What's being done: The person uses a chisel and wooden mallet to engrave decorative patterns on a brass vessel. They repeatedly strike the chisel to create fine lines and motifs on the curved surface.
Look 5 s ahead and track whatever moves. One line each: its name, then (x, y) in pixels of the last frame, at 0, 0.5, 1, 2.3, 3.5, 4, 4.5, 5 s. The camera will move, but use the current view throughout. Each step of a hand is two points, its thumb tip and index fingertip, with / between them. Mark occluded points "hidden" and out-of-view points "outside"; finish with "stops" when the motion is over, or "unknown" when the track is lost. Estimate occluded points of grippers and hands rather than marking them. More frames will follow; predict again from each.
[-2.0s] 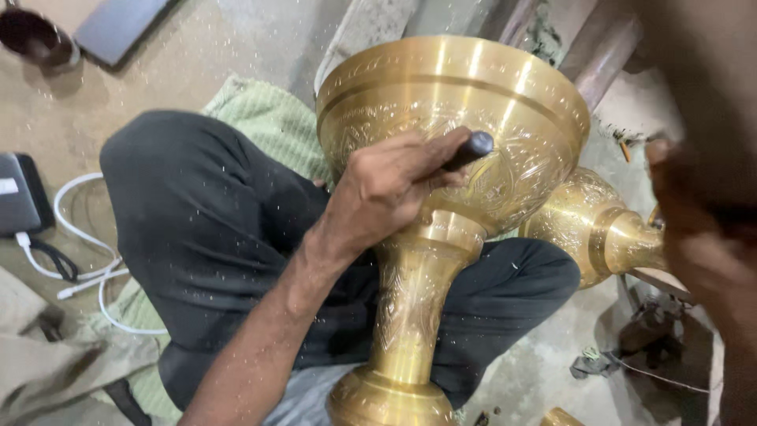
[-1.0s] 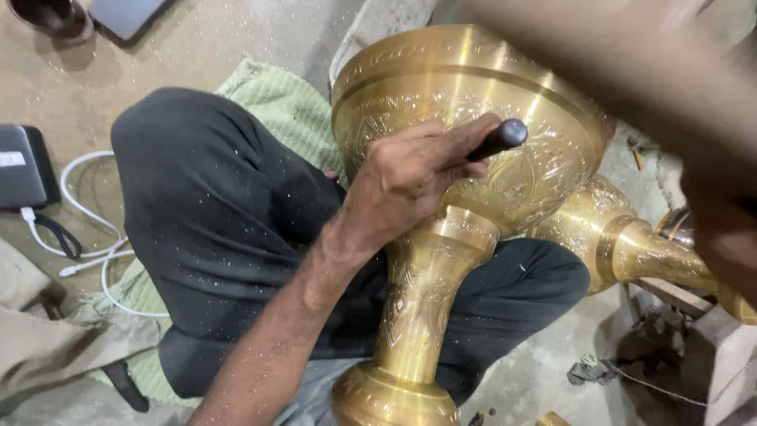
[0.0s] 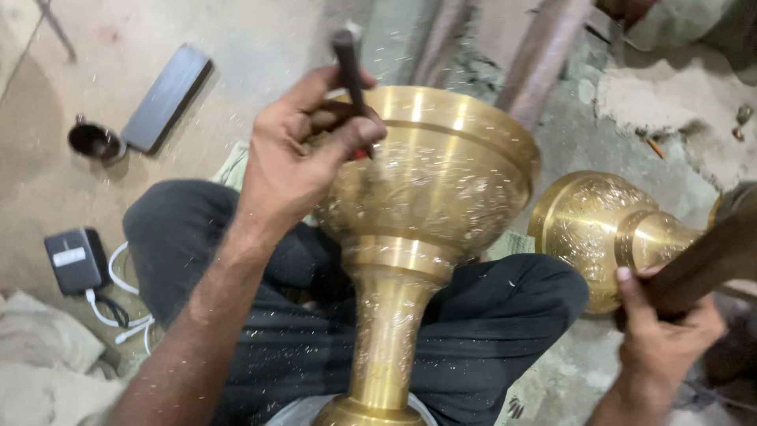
dark metal chisel: (355, 89) (525, 199) (506, 222) (504, 231) (501, 229) (503, 231) stops
wooden mallet stick: (710, 260) (624, 330) (568, 308) (529, 270) (547, 264) (577, 277) (599, 291) (607, 294)
left hand: (367, 126)/(362, 81) (508, 203)/(536, 188) (488, 223)/(524, 215) (487, 223)/(520, 221) (483, 232)/(519, 225) stops
right hand: (627, 279)/(642, 286) (511, 322)/(527, 322) (502, 343)/(500, 336) (498, 323)/(509, 313) (490, 310)/(501, 303) (498, 309)/(511, 305) stops

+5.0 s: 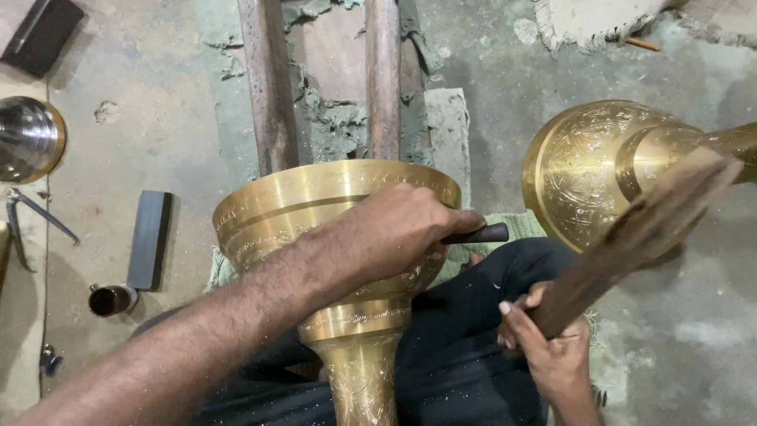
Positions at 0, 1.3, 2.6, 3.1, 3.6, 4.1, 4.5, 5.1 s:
wooden mallet stick: (625, 248) (657, 258) (651, 257) (654, 233) (633, 259) (540, 238) (654, 276) (526, 234)
left hand: (446, 247)/(481, 222) (438, 241)/(475, 217) (433, 249)/(470, 227) (433, 239)/(473, 228) (433, 242)/(473, 227) (428, 241)/(465, 225) (429, 250)/(465, 226) (425, 250)/(460, 228)
right hand: (510, 309)/(528, 301) (531, 301)/(558, 295) (525, 310)/(546, 302) (533, 302)/(551, 295) (514, 321)/(531, 318) (507, 321)/(520, 317) (526, 309)/(550, 308) (504, 316)/(518, 313)

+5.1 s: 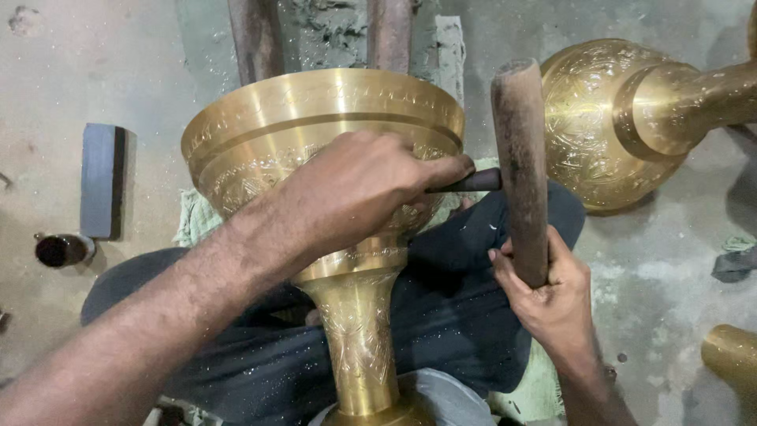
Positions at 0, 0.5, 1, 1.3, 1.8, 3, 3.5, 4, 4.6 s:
dark metal chisel: (459, 182) (456, 180) (450, 175) (443, 172) (440, 169) (263, 106) (406, 158) (443, 169) (438, 172)
wooden mallet stick: (523, 175) (519, 176) (511, 170) (515, 158) (517, 155) (688, 258) (605, 179) (623, 175) (627, 184)
left hand: (424, 189)/(462, 166) (420, 194)/(460, 164) (411, 180)/(453, 157) (411, 183)/(446, 155) (413, 187)/(441, 154) (288, 143)/(277, 96) (402, 176)/(422, 131) (411, 162)/(448, 142) (413, 178)/(445, 150)
right hand: (495, 259)/(510, 254) (496, 261)/(509, 255) (502, 263)/(521, 247) (510, 263)/(526, 249) (510, 258)/(535, 238) (545, 258)/(567, 257) (522, 272)/(528, 261) (543, 262)/(553, 260) (533, 245)/(548, 243)

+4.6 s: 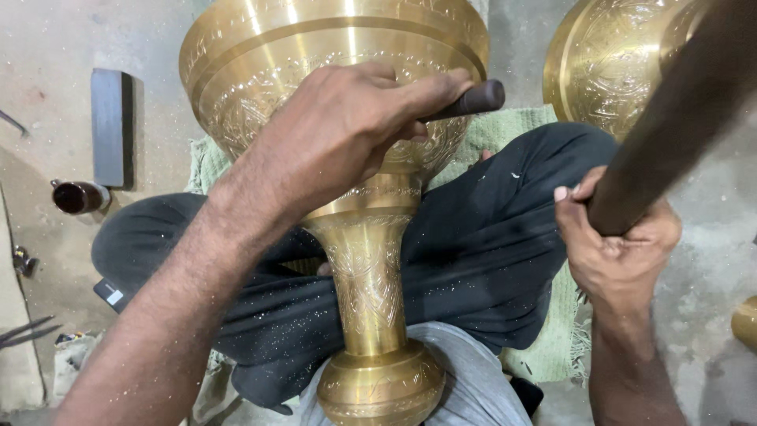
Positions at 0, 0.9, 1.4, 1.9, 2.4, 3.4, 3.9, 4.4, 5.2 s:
dark metal chisel: (455, 105) (425, 102) (406, 107) (170, 199) (305, 287) (356, 266) (326, 278) (321, 282) (276, 225)
wooden mallet stick: (674, 118) (622, 104) (609, 100) (532, 168) (457, 312) (437, 319) (424, 323) stops
left hand: (428, 113)/(464, 79) (406, 125)/(429, 79) (396, 135)/(400, 84) (210, 198)/(176, 183) (323, 284)/(315, 279) (385, 279)/(359, 239) (358, 293)/(349, 253) (327, 295)/(338, 245) (274, 221)/(271, 208)
right hand: (557, 195)/(574, 193) (575, 170)/(599, 163) (554, 180)/(571, 175) (534, 258)/(545, 241) (469, 317)/(475, 283) (474, 248)/(464, 220) (490, 251)/(489, 221) (487, 249)/(484, 221) (484, 286)/(486, 263)

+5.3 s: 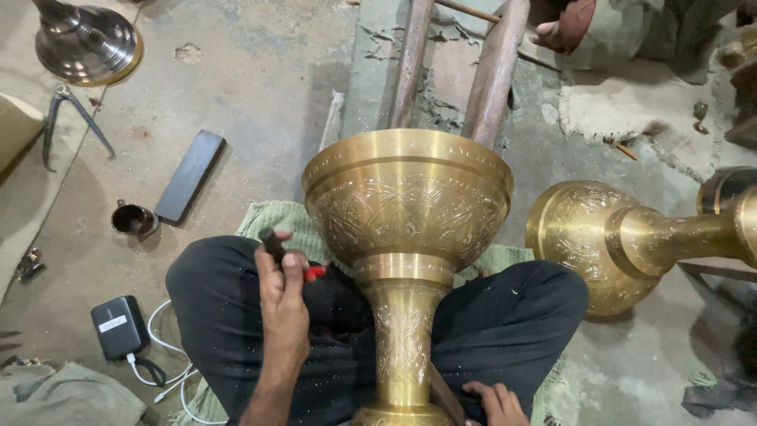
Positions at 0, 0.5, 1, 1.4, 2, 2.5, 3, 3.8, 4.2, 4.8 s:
dark metal chisel: (284, 256) (306, 160) (443, 177) (455, 182) (468, 187) (476, 188) (472, 186) (464, 190) stops
wooden mallet stick: (447, 396) (454, 391) (617, 293) (635, 208) (595, 185) (568, 149) (563, 169) (479, 167) (566, 193) (478, 168)
left hand: (293, 255)/(291, 239) (321, 177)/(312, 143) (432, 191)/(452, 153) (437, 200)/(467, 160) (446, 206)/(478, 167) (443, 205)/(484, 171) (448, 202)/(484, 168) (449, 209)/(482, 172) (439, 210)/(480, 171) (442, 205)/(480, 172)
right hand: (464, 399)/(463, 377) (491, 394)/(491, 370) (635, 374)/(659, 341) (649, 340)/(673, 294) (638, 301)/(660, 282) (596, 248)/(616, 238) (585, 235)/(608, 238) (580, 241)/(601, 231) (584, 234)/(609, 227) (576, 247)/(599, 232)

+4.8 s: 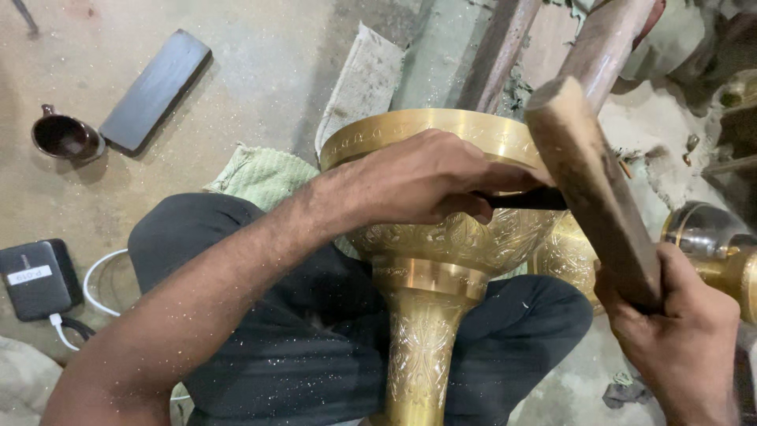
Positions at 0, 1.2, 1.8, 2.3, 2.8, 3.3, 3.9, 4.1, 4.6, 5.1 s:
dark metal chisel: (520, 200) (525, 209) (524, 210) (520, 208) (519, 206) (515, 207) (519, 203) (513, 205) (503, 203) (502, 201)
wooden mallet stick: (597, 195) (702, 285) (630, 200) (637, 199) (623, 203) (632, 194) (741, 300) (716, 192) (649, 172) (682, 169)
left hand: (483, 204)/(551, 182) (491, 204)/(550, 189) (488, 204)/(549, 192) (486, 209)/(551, 189) (490, 207)/(543, 192) (486, 209)/(542, 189) (467, 207)/(531, 181) (477, 208)/(527, 186) (476, 201)/(522, 191) (470, 198)/(519, 183)
right hand: (607, 275)/(634, 264) (607, 283)/(632, 274) (625, 284)/(653, 283) (625, 285)/(646, 270) (618, 280)/(643, 266) (622, 278)/(636, 268) (646, 262)/(670, 264) (641, 265)/(669, 264) (644, 264)/(654, 254) (629, 271)/(656, 269)

